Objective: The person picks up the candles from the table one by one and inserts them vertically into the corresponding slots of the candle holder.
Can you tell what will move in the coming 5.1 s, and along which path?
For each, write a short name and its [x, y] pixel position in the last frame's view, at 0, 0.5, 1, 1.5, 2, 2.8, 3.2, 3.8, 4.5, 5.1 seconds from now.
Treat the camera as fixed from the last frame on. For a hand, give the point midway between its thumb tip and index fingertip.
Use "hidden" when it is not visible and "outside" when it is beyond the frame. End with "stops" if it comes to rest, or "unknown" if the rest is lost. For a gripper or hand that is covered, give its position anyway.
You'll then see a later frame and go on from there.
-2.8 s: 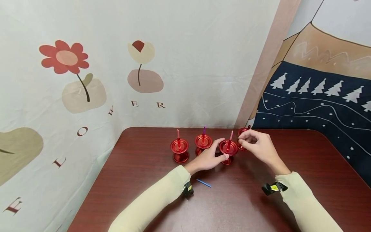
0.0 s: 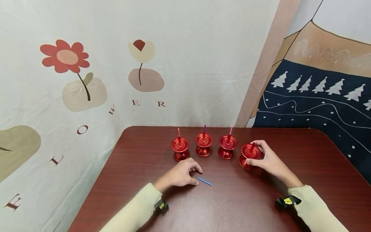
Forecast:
thin blue candle: [204, 181] [205, 182] [207, 177] [208, 174] [211, 172] [220, 168] [231, 152] [244, 141] [250, 138] [252, 138]
left hand: [195, 180] [195, 182] [197, 177] [200, 172] [206, 175] [218, 170] [228, 155] [240, 145] [246, 140] [248, 140]

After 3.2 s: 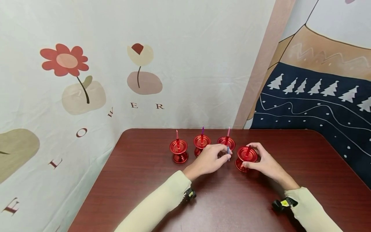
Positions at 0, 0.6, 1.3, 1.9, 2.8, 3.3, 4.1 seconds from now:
thin blue candle: [229, 153] [242, 142] [248, 139] [249, 139] [252, 142] stops
left hand: [226, 156] [237, 146] [244, 141] [246, 141] [249, 144] [248, 144] [246, 146]

